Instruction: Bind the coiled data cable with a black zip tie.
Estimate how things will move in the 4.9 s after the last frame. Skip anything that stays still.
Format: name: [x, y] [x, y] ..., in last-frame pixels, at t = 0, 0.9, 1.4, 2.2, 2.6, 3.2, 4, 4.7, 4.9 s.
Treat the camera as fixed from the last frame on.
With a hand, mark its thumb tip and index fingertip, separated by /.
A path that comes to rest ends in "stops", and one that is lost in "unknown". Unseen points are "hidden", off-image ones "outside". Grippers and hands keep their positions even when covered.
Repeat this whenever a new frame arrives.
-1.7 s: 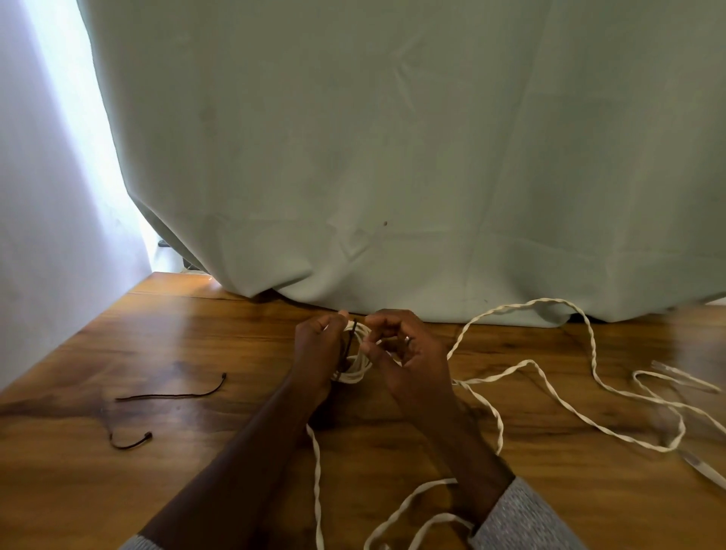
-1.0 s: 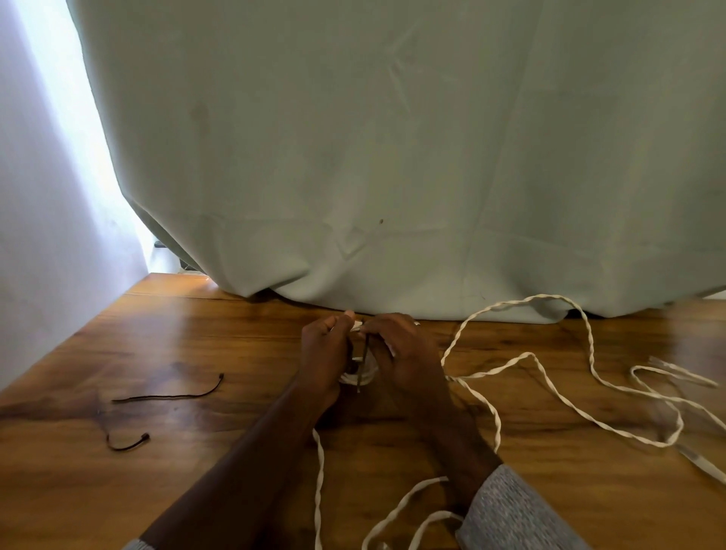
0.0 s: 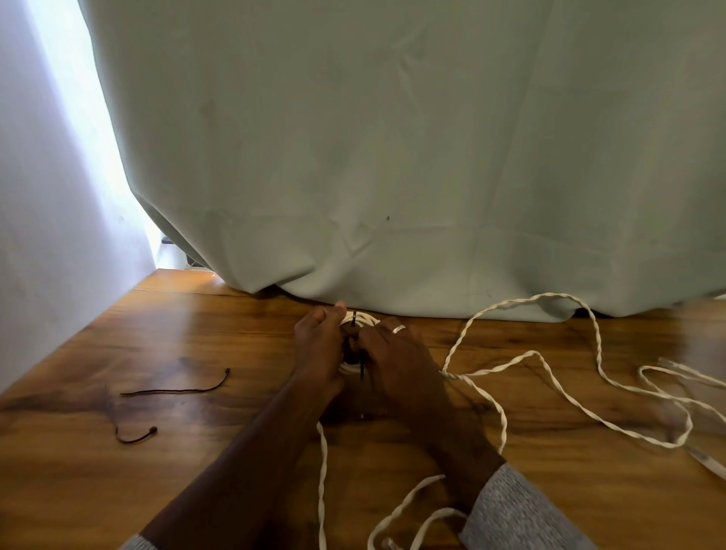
coiled white data cable: [356, 335] [378, 361] [378, 359] [373, 357] [379, 349] [370, 351] [372, 356] [125, 400] [42, 434]
black zip tie: [358, 342] [394, 328] [401, 321] [398, 326] [390, 323] [377, 343] [396, 318] [97, 372] [11, 385]
left hand: [345, 305]/[341, 323] [371, 316]/[382, 332] [380, 339]/[390, 324] [377, 337]/[388, 322] [377, 323]/[385, 320] [365, 314]/[375, 324] [369, 326]/[380, 334] [102, 363]/[116, 375] [20, 400]/[27, 415]
right hand: [352, 352]/[359, 344] [404, 317]/[403, 320] [404, 316]/[399, 318] [392, 324]/[386, 335] [399, 316]/[391, 315] [386, 322]/[375, 315] [393, 320]/[389, 321] [124, 363]/[124, 359] [31, 391]/[35, 387]

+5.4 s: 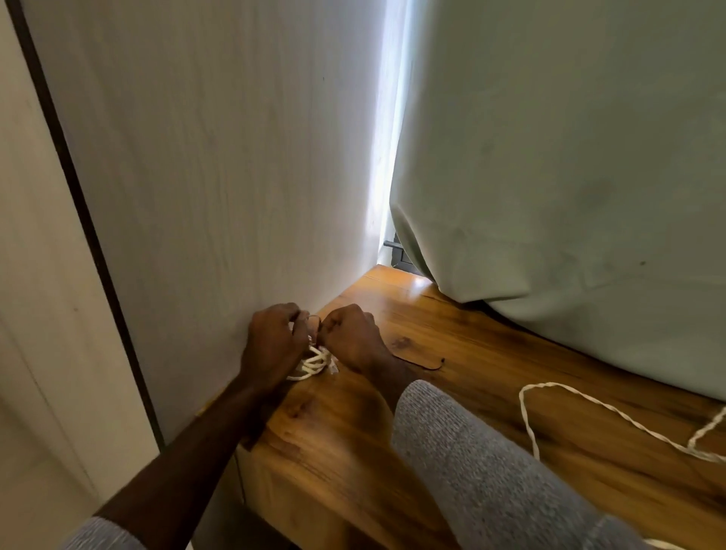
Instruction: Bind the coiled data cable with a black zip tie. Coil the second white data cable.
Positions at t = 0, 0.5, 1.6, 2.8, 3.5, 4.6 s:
coiled white data cable: [311, 361] [314, 343] stops
black zip tie: [315, 323] [353, 333] stops
twisted white data cable: [706, 429] [706, 429] [706, 429] [613, 422] [573, 369] [580, 365]
left hand: [304, 311]/[305, 323] [301, 272]/[307, 285] [564, 442]/[552, 442] [569, 420]/[533, 411] [510, 354]/[516, 346] [588, 343]/[597, 382]
right hand: [317, 334]/[317, 340] [351, 325]/[343, 325] [690, 499]/[686, 494] [592, 421]/[604, 415] [627, 427]/[627, 423] [581, 346]/[568, 358]

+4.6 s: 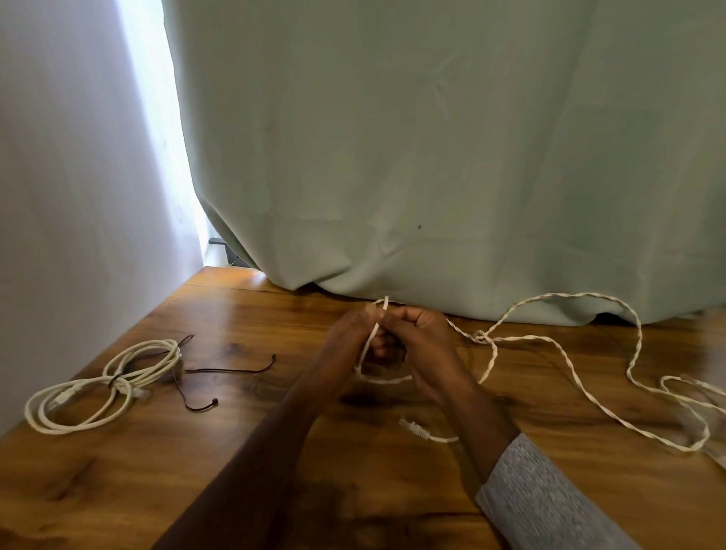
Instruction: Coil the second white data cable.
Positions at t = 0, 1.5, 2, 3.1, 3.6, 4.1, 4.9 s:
twisted white data cable: [375, 329] [391, 306] [402, 326] [392, 291] [369, 315] [359, 310] [404, 314]
left hand: [379, 307]/[395, 339] [403, 307]/[415, 319] [411, 309]/[414, 349] [373, 273]/[408, 271] [346, 269]/[375, 264] [346, 269]/[360, 265] [402, 288]/[419, 336]
right hand: [376, 311]/[372, 324] [390, 354]/[395, 350] [421, 311]/[410, 306] [431, 291]/[427, 287] [402, 331]/[402, 322] [386, 342]/[393, 338] [419, 310]/[413, 311]

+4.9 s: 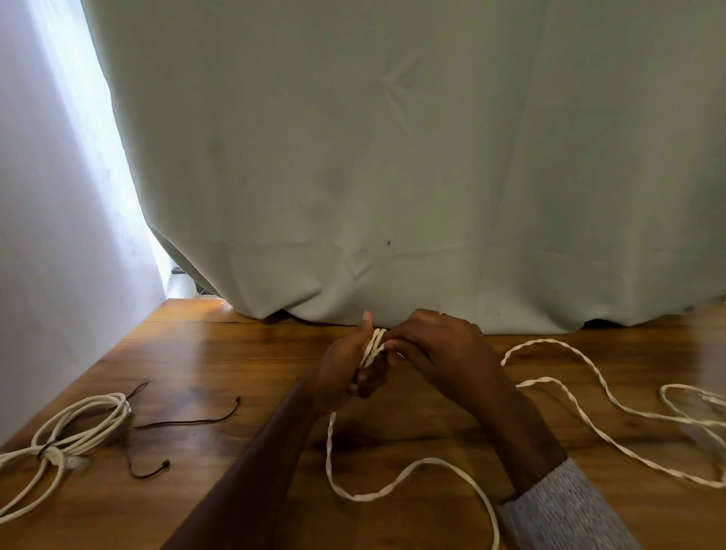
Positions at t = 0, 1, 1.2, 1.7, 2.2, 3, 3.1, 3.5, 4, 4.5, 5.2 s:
twisted white data cable: [374, 344] [349, 320] [334, 313] [329, 338] [332, 309] [378, 335] [384, 344] [393, 348] [398, 340] [365, 323] [342, 338]
left hand: [372, 313]/[394, 366] [326, 290]/[384, 298] [312, 289]/[361, 289] [299, 292]/[335, 289] [348, 306]/[355, 291] [381, 322]/[390, 353] [376, 315]/[397, 356] [414, 359]/[404, 378] [415, 348]/[416, 373] [350, 297]/[404, 304] [319, 289]/[354, 288]
right hand: [390, 339]/[386, 338] [390, 350]/[370, 327] [390, 351]/[372, 333] [363, 372]/[350, 350] [365, 373]/[367, 367] [417, 330]/[407, 321] [415, 330]/[402, 322] [428, 324]/[415, 310] [426, 319]/[416, 306] [395, 347]/[382, 309] [371, 383]/[366, 359]

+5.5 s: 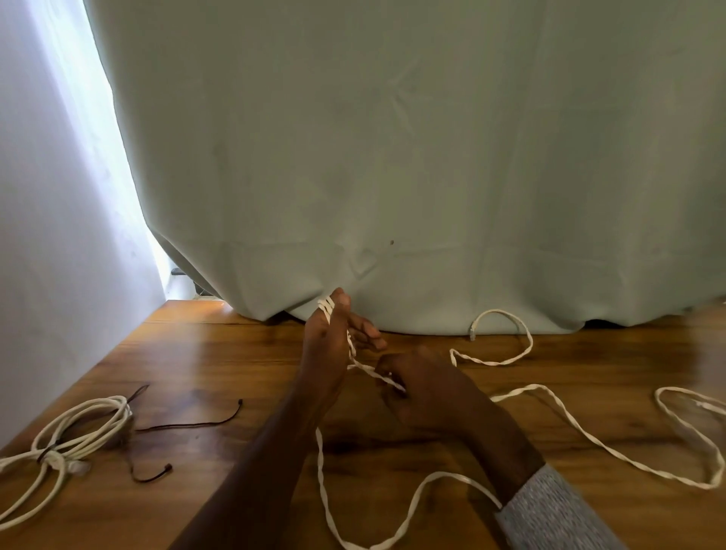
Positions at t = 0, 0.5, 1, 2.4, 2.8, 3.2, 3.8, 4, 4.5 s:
twisted white data cable: [337, 323] [362, 325] [374, 345] [361, 320] [331, 333] [343, 317] [308, 317] [338, 324] [318, 318]
left hand: [343, 294]/[366, 314] [381, 318]/[386, 339] [370, 310]/[389, 363] [341, 299]/[379, 292] [317, 291]/[340, 282] [362, 307]/[362, 294] [325, 306]/[331, 313] [352, 317]/[358, 338] [332, 305]/[341, 319]
right hand: [376, 384]/[368, 369] [393, 355]/[392, 342] [388, 343]/[382, 333] [381, 356]/[379, 350] [368, 371]/[370, 365] [375, 370]/[366, 358] [410, 366]/[399, 357] [411, 335]/[401, 339] [413, 341]/[416, 350]

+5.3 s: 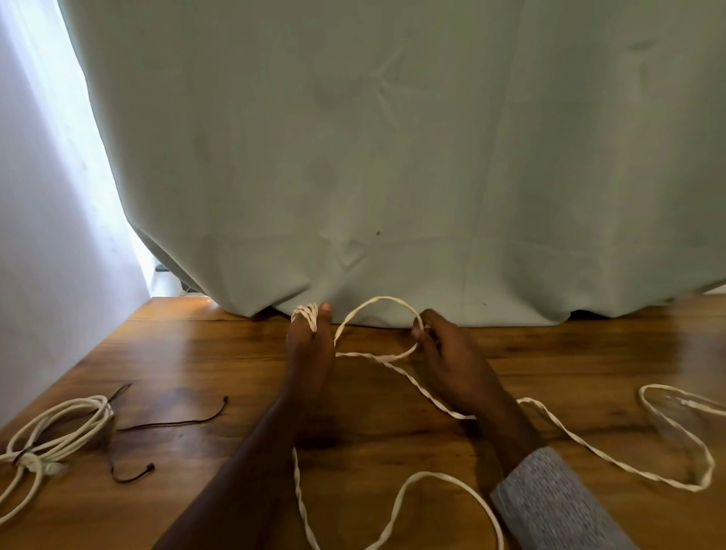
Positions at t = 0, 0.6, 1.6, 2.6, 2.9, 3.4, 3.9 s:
twisted white data cable: [309, 316] [317, 316] [376, 353] [369, 369] [366, 363] [363, 347] [355, 325]
left hand: [322, 303]/[327, 326] [330, 301]/[339, 330] [364, 308]/[381, 366] [371, 329]/[363, 360] [366, 313]/[358, 358] [355, 310]/[370, 345] [340, 293]/[386, 304]
right hand: [417, 326]/[412, 334] [411, 321]/[386, 326] [385, 345]/[386, 329] [386, 337]/[376, 328] [384, 323]/[381, 324] [395, 307]/[389, 309] [379, 324]/[357, 326]

